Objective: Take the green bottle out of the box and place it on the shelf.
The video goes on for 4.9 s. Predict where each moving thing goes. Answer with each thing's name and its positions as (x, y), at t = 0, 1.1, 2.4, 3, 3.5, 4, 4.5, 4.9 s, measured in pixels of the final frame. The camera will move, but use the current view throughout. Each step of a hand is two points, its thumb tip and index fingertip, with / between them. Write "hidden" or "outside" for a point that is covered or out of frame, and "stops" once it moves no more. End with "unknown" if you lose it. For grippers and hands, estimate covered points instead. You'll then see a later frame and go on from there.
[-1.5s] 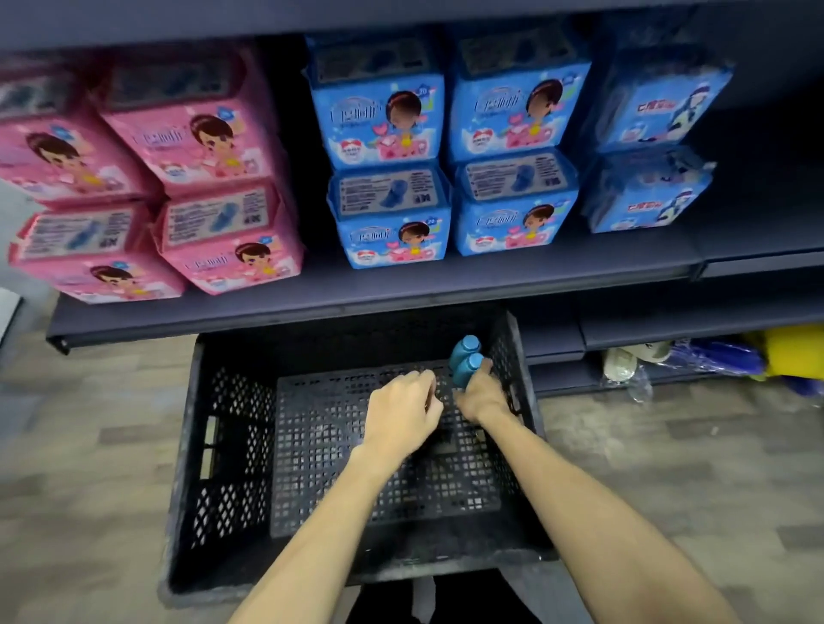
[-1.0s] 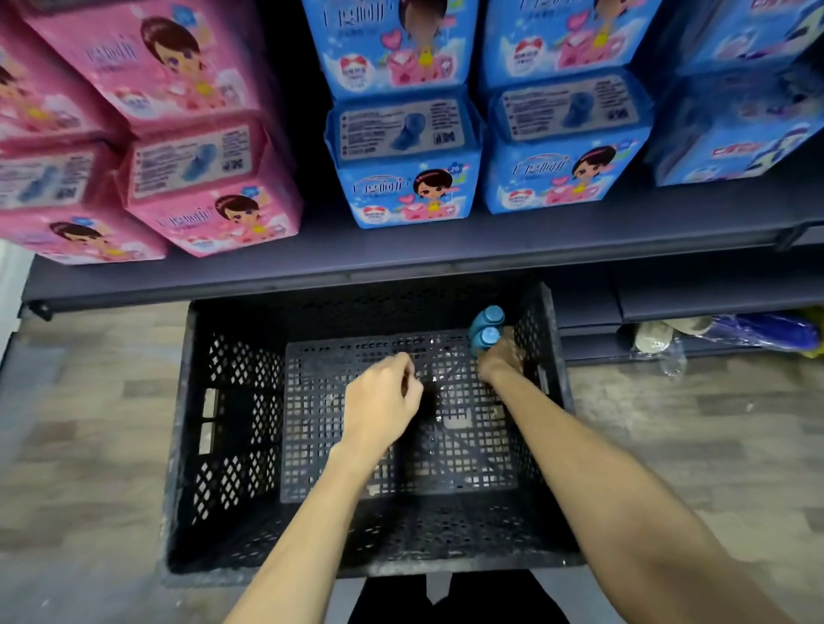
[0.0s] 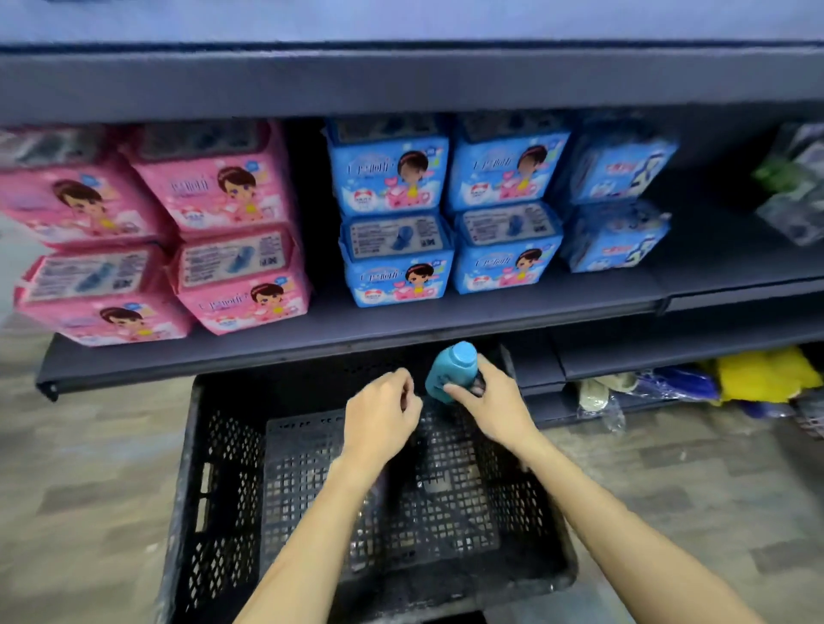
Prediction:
teal green shampoo bottle: (451, 372) outside outside outside outside outside outside outside
left hand: (411, 396)/(408, 397) outside outside outside outside outside outside outside
right hand: (447, 388)/(456, 368) outside outside outside outside outside outside outside

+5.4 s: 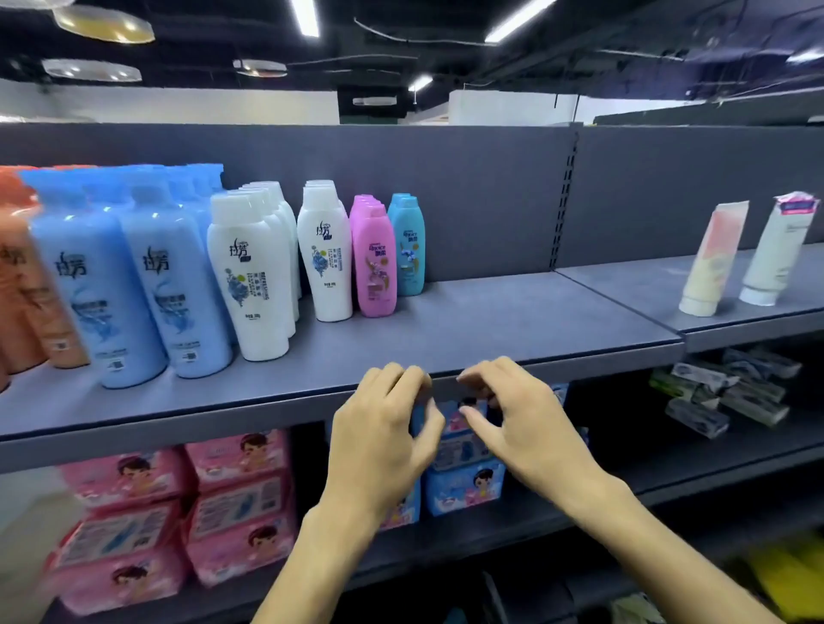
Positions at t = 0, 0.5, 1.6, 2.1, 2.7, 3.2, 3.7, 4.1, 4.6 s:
teal green shampoo bottle: hidden outside outside outside (413, 608) (386, 477) (380, 323) (428, 279) (466, 273)
left hand: (430, 403)/(422, 400) (429, 583)/(423, 579) outside outside (386, 619)/(379, 610) (367, 485)/(357, 480) (350, 333)/(338, 335) (379, 287)/(364, 286) (419, 286)/(407, 286)
right hand: (462, 411)/(459, 383) (466, 585)/(470, 561) outside outside (417, 623)/(428, 590) (407, 463)/(427, 417) (400, 312)/(418, 266) (430, 274)/(442, 224) (455, 270)/(465, 232)

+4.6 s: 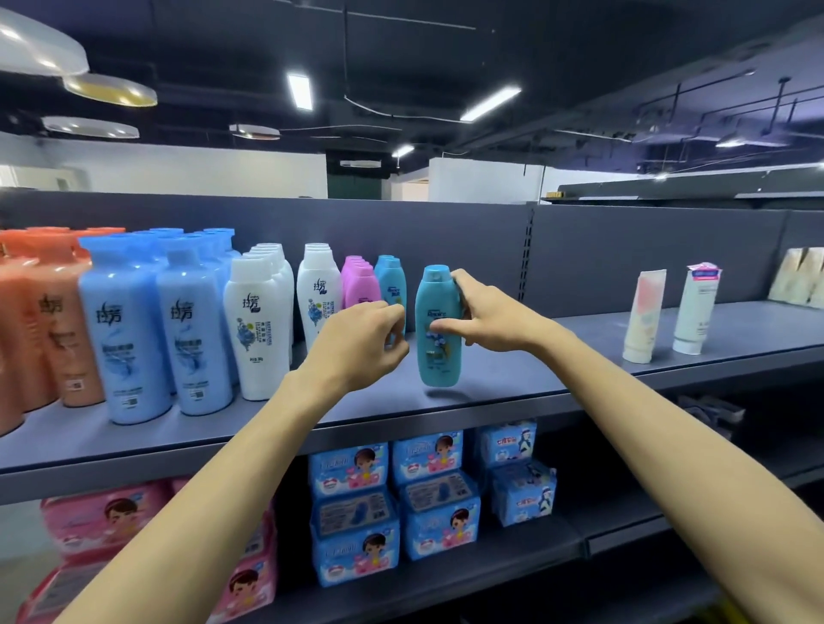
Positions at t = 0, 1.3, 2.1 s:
teal green shampoo bottle: (438, 327) (418, 318) (395, 305)
left hand: (401, 337)/(391, 336) (384, 345)/(376, 344) (370, 339)/(367, 334)
right hand: (431, 324)/(438, 293) (417, 364)/(427, 335) (394, 345)/(410, 324)

